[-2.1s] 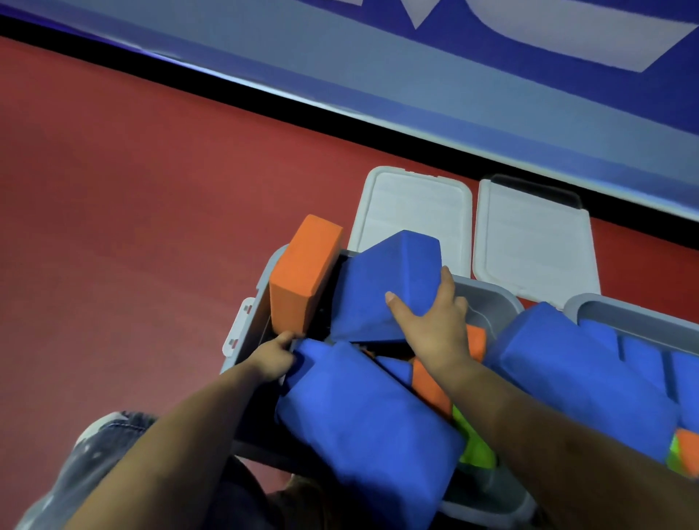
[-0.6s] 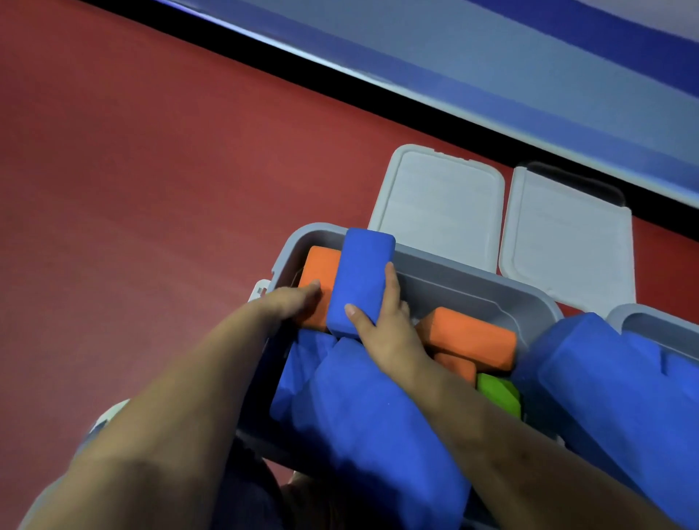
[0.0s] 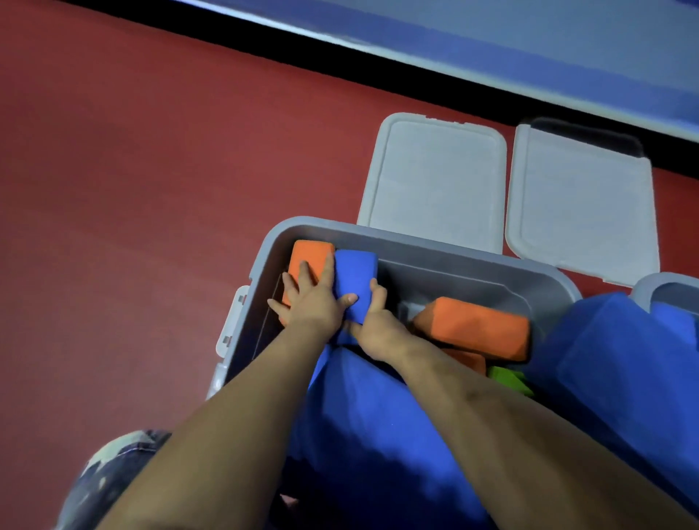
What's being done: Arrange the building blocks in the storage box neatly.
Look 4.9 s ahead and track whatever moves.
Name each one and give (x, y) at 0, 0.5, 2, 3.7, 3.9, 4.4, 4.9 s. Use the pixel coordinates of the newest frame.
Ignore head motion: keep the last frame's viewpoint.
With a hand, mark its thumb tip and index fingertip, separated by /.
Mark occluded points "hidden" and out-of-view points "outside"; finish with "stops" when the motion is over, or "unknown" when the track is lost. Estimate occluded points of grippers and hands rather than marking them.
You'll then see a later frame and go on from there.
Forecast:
orange foam block: (309, 268) (304, 272) (308, 287) stops
blue foam block: (377, 443) (377, 443) (505, 341) (399, 303) (406, 305) (407, 305) (401, 308)
left hand: (355, 290)/(330, 250) (350, 291)/(328, 250) (364, 381)/(357, 360) (387, 328)/(374, 300) (397, 335)/(381, 297) (399, 333)/(387, 301) (391, 337)/(382, 303)
right hand: (344, 318)/(375, 277) (350, 333)/(370, 285) (518, 360)/(610, 286) (409, 370)/(417, 300) (432, 370)/(426, 297) (441, 359)/(426, 297) (441, 361)/(429, 318)

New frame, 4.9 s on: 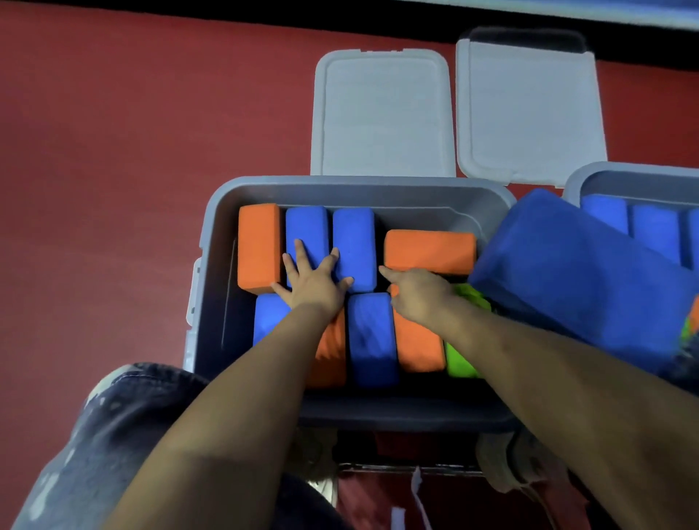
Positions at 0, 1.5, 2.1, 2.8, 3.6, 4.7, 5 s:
blue foam block: (584, 275) (584, 275) (584, 275) (584, 275) (584, 275) (555, 184) (530, 205)
orange foam block: (330, 350) (311, 342) (313, 343) (325, 337) stops
orange foam block: (417, 339) (417, 339) (417, 339) (414, 318) (414, 341) stops
blue foam block: (270, 319) (266, 333) (267, 337) (267, 320) stops
left hand: (349, 277)/(336, 248) (289, 355)/(258, 293) (292, 344)/(263, 297) (397, 381)/(388, 312) (381, 345)/(382, 315) (547, 190)/(492, 186) (490, 202)/(488, 200)
right hand: (396, 288)/(381, 252) (328, 367)/(334, 346) (310, 378)/(338, 335) (399, 344)/(418, 292) (400, 373)/(416, 313) (619, 228)/(589, 241) outside

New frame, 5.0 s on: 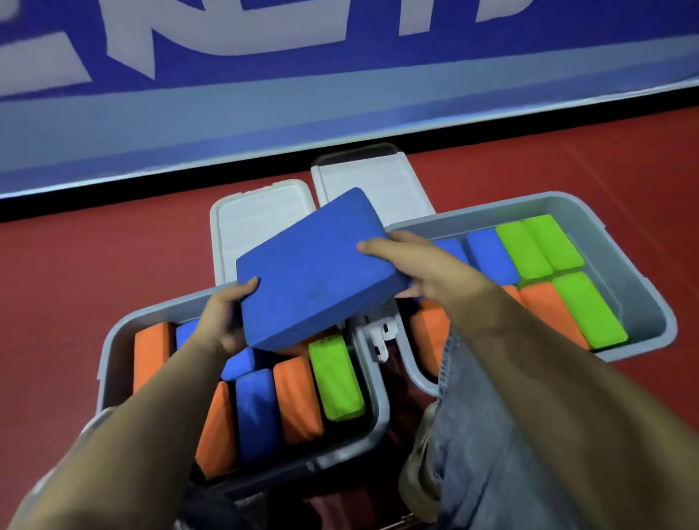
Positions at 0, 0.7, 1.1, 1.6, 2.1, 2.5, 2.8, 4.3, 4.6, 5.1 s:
orange foam block: (293, 325) (311, 315) (302, 311) (267, 320) (274, 321) (274, 323) (278, 325) stops
blue foam block: (320, 270) (364, 233) (359, 227) (334, 239) (328, 243) (327, 243) (321, 247) (307, 305) (300, 306) (299, 310)
left hand: (262, 280)/(277, 277) (302, 327)/(303, 281) (302, 325)/(280, 281) (288, 319)/(241, 296) (294, 317)/(249, 302) (288, 335)/(279, 306) (290, 341)/(283, 309) (316, 394)/(314, 367) (289, 379)/(279, 356) (297, 334)/(301, 314)
right hand: (357, 240)/(370, 243) (369, 237)/(392, 177) (360, 234)/(389, 176) (334, 247)/(364, 191) (330, 251)/(364, 202) (330, 250)/(364, 203) (321, 254)/(352, 205) (304, 327)/(322, 285) (301, 329)/(316, 286) (299, 342)/(315, 300)

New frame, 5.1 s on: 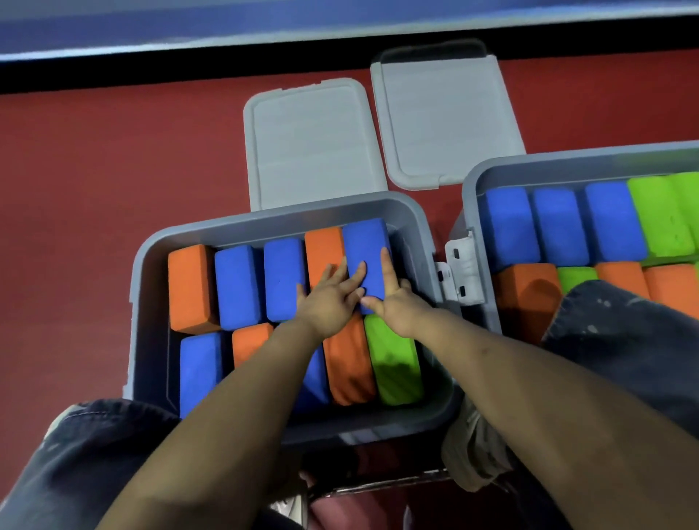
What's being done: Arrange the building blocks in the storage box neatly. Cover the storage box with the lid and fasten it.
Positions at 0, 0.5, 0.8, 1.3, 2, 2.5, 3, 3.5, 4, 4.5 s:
white plastic lid: (313, 145) (313, 145) (313, 145) (313, 145) (313, 145) (313, 145) (313, 145) (313, 145) (313, 145) (316, 167)
left hand: (361, 289)/(365, 263) (357, 279)/(368, 253) (347, 301)/(345, 269) (273, 376)/(212, 349) (261, 348)/(227, 329) (249, 339)/(217, 314) (270, 344)/(246, 316) (256, 270)/(223, 219) (273, 157)/(263, 148) (302, 177)/(297, 171)
right hand: (361, 297)/(384, 248) (366, 287)/(386, 240) (355, 304)/(384, 256) (372, 382)/(405, 315) (374, 382)/(403, 312) (362, 378)/(369, 326) (361, 363)/(369, 303) (417, 270)/(437, 197) (381, 168)/(382, 173) (365, 195)/(388, 192)

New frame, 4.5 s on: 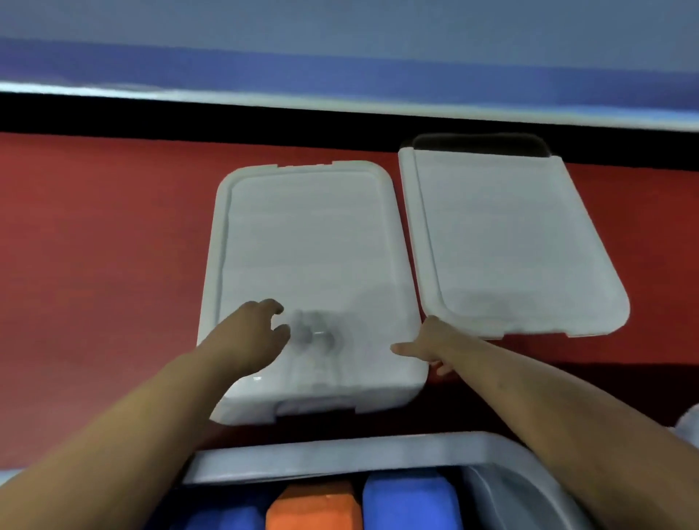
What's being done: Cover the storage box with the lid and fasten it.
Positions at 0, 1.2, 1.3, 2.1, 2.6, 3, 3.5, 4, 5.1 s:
white plastic lid: (311, 286) hidden hidden hidden hidden hidden outside outside outside

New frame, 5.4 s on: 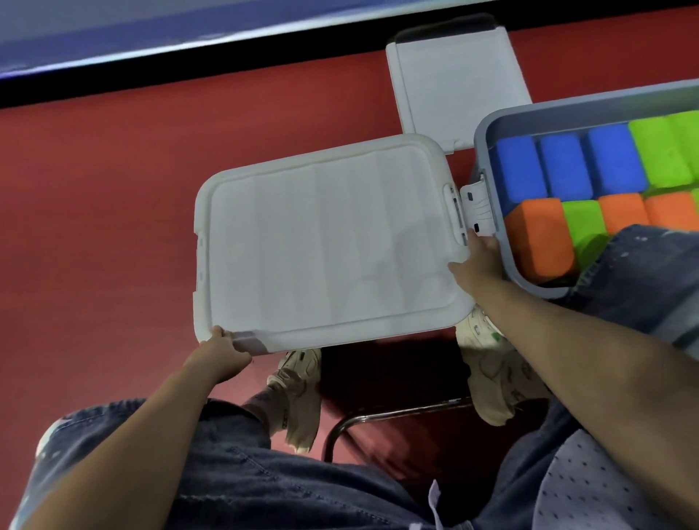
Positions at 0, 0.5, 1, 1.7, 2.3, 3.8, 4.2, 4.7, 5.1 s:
white plastic lid: (331, 244) (331, 246) (345, 245) (343, 245) (333, 229) (333, 229) (333, 229) hidden hidden
white lid with dark end: (457, 80) (457, 80) (457, 80) (457, 80) (457, 80) (457, 80) (457, 80) (461, 94) (464, 92)
left hand: (243, 354)/(223, 335) (237, 325)/(221, 338) (223, 281)/(220, 312) (210, 268)/(204, 268) (203, 266)/(203, 278) (570, 84)/(528, 67) (491, 81)/(474, 91) (424, 135)/(415, 143) (430, 144)/(422, 148)
right hand: (452, 263)/(472, 229) (462, 261)/(456, 220) (288, 301)/(276, 268) (337, 349)/(318, 288) (402, 341)/(376, 276) (599, 191)/(621, 124) (569, 115)/(568, 93) (489, 109)/(489, 100) (490, 106)/(491, 100)

